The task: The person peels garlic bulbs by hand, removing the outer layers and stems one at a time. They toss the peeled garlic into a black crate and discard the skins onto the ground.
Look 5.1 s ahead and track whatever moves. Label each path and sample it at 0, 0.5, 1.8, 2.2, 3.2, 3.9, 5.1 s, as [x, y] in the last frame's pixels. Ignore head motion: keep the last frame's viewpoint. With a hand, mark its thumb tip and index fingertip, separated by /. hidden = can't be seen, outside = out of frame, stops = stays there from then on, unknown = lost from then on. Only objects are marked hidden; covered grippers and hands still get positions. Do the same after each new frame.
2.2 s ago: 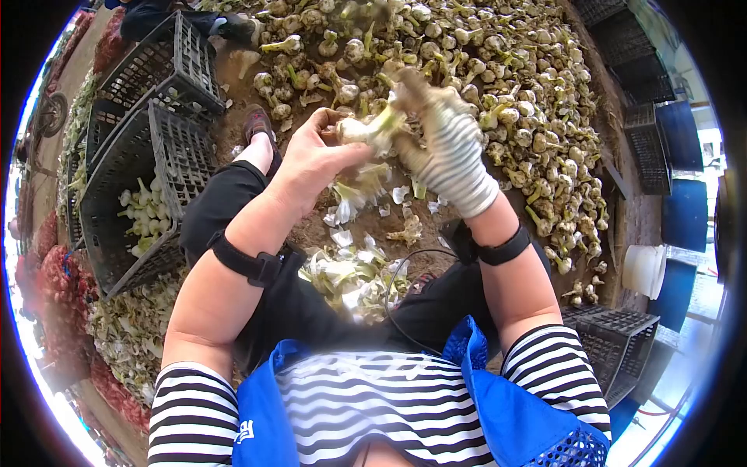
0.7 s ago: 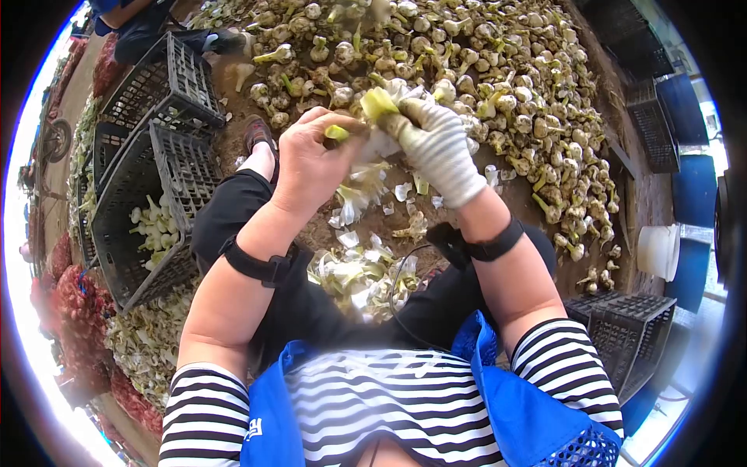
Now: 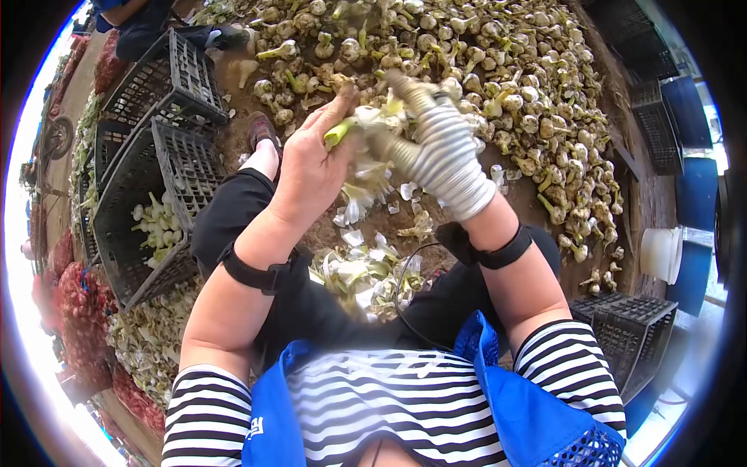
garlic bulb with stem: [365, 125] [369, 123] [121, 189] hidden hidden hidden hidden
left hand: [355, 128]/[351, 89] [349, 131]/[345, 80] [153, 121]/[196, 87] [147, 112]/[197, 75] [372, 162]/[363, 109] [369, 158]/[363, 122] [371, 154]/[353, 99]
right hand: [381, 131]/[397, 78] [409, 101]/[408, 98] [369, 153]/[386, 141] [312, 159]/[312, 145] [409, 123]/[412, 64] [390, 141]/[364, 94] [395, 95]/[384, 100]

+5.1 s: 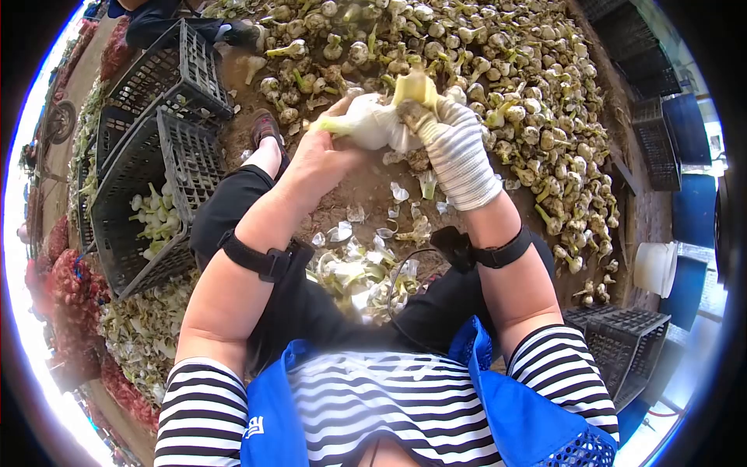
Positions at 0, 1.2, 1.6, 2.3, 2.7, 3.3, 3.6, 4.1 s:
garlic bulb with stem: [368, 123] [375, 134] [371, 128] [376, 147] [300, 94] [329, 110] [324, 114] [331, 117]
left hand: [379, 155]/[364, 101] [367, 146]/[383, 104] [355, 140]/[376, 99] [371, 159]/[394, 119] [263, 85]/[293, 69] [299, 99]/[327, 96] [295, 106]/[321, 103] [293, 106]/[320, 101]
right hand: [406, 99]/[395, 103] [384, 145]/[400, 135] [390, 133]/[397, 107] [399, 124]/[408, 127] [388, 138]/[393, 128] [353, 127]/[344, 147] [447, 77]/[415, 90] [375, 91]/[370, 98]

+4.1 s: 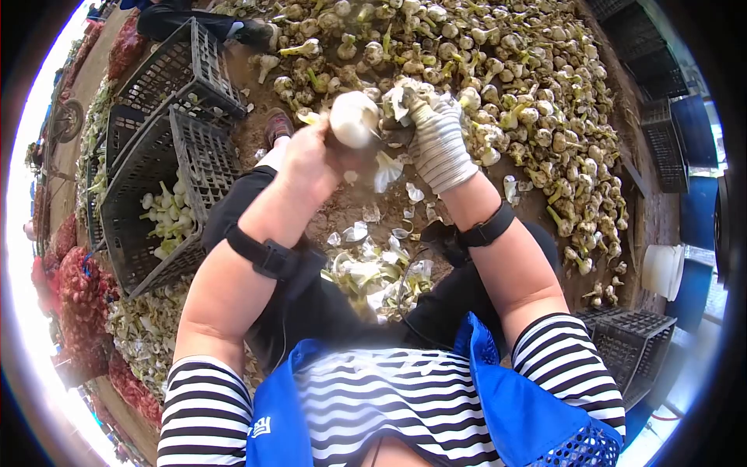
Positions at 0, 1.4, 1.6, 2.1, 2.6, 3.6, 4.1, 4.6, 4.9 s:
garlic bulb with stem: hidden [352, 119] [338, 127] [336, 124] [387, 121] [389, 108] [404, 118] [408, 130] [390, 112]
left hand: [315, 107]/[342, 103] [232, 74]/[243, 65] [244, 62]/[259, 54] [350, 155]/[345, 96] [402, 151]/[390, 95] [413, 129]/[390, 86] [419, 150]/[404, 93] [421, 156]/[416, 103] [409, 140]/[391, 86]
right hand: [399, 94]/[394, 101] [337, 147]/[346, 122] [336, 132]/[340, 123] [421, 95]/[435, 49] [426, 134]/[432, 72] [460, 89]/[449, 92] [443, 128]/[427, 128] [445, 128]/[436, 123] [443, 132]/[430, 126]

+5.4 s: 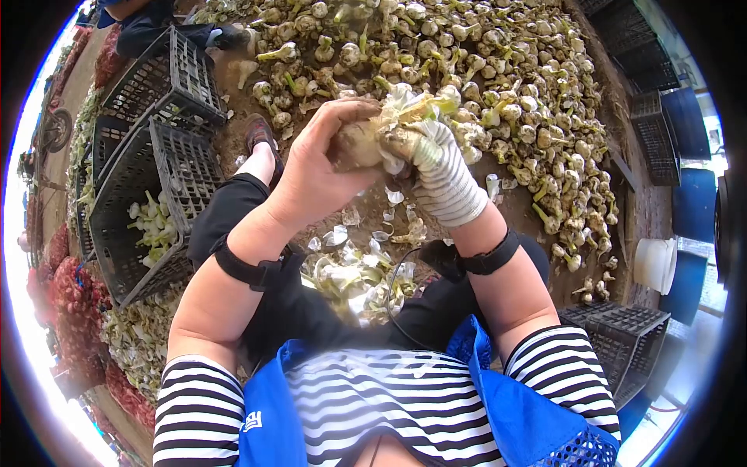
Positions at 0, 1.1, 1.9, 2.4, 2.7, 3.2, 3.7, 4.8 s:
garlic bulb with stem: [360, 142] [354, 132] [371, 143] [370, 144] [360, 127] [349, 133] [355, 141] [300, 123]
left hand: [374, 166]/[373, 110] [369, 156]/[360, 95] [367, 160]/[390, 121] [371, 156]/[378, 112] [374, 150]/[359, 98] [322, 103]/[360, 114] [344, 142]/[350, 102] [291, 109]/[315, 99]
right hand: [391, 134]/[379, 136] [394, 119]/[395, 115] [396, 135]/[385, 139] [408, 147]/[383, 133] [386, 116]/[375, 106] [376, 129]/[367, 121] [388, 132]/[375, 128] [358, 230]/[352, 226]

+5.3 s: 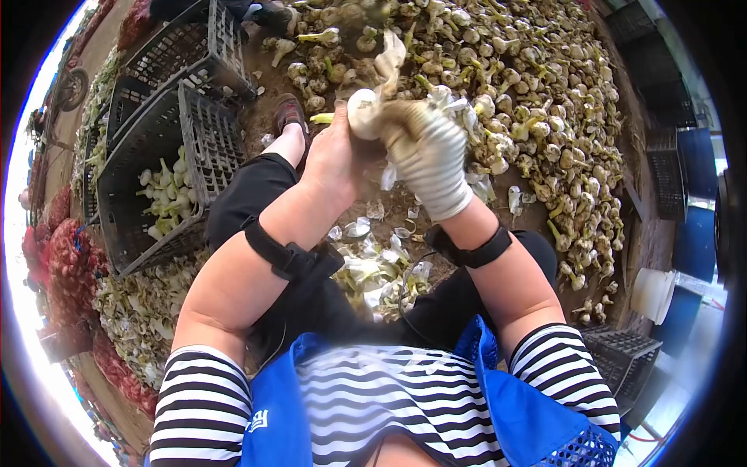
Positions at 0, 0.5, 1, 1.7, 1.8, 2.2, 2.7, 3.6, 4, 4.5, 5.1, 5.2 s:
garlic bulb with stem: [366, 113] [105, 152] hidden hidden hidden hidden hidden hidden hidden hidden hidden hidden
garlic bulb with stem: hidden hidden [362, 181] [359, 172] [359, 155] [408, 132] [428, 135] [418, 137] [427, 118] [438, 121] [421, 128] [422, 131]
left hand: [344, 99]/[370, 104] [159, 107]/[193, 81] [253, 69]/[281, 64] [328, 72]/[344, 70] [349, 79]/[344, 68] [422, 166]/[422, 105] [437, 169]/[433, 110] [429, 165]/[431, 125] [448, 135]/[433, 106] [427, 106]/[426, 108] [430, 156]/[423, 98] [432, 164]/[430, 105]
right hand: [382, 117]/[385, 104] [341, 154]/[341, 140] [359, 183]/[365, 170] [371, 177]/[366, 162] [367, 164]/[364, 147] [471, 117]/[492, 75] [455, 152]/[464, 98] [443, 156]/[433, 110] [469, 109]/[468, 86] [462, 114]/[461, 105] [474, 125]/[488, 95] [448, 148]/[458, 117]

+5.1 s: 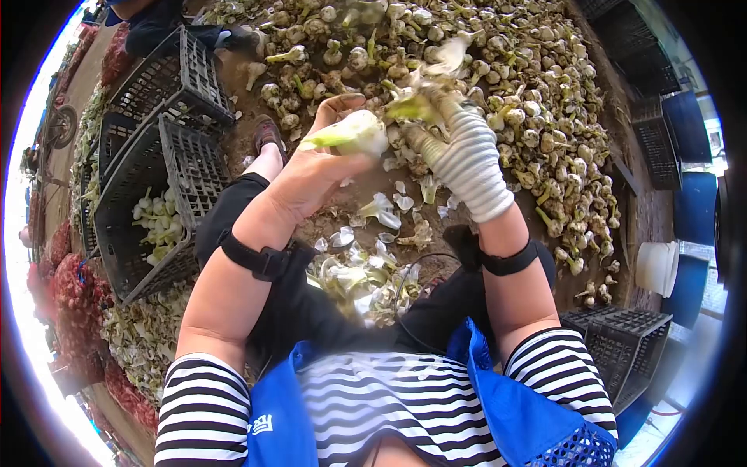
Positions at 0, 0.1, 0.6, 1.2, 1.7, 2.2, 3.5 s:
garlic bulb with stem: [363, 133] [367, 135] [371, 136] [360, 139] [354, 135] [355, 134] [300, 126]
left hand: [372, 158]/[363, 104] [379, 166]/[372, 109] [369, 163]/[369, 110] [370, 144]/[370, 111] [331, 100]/[375, 117] [370, 154]/[367, 96] [283, 104]/[323, 93]
right hand: [419, 121]/[429, 88] [395, 148]/[402, 116] [398, 142]/[405, 132] [390, 130]/[384, 121] [386, 123]/[374, 120] [403, 107]/[400, 103] [396, 200]/[373, 196]

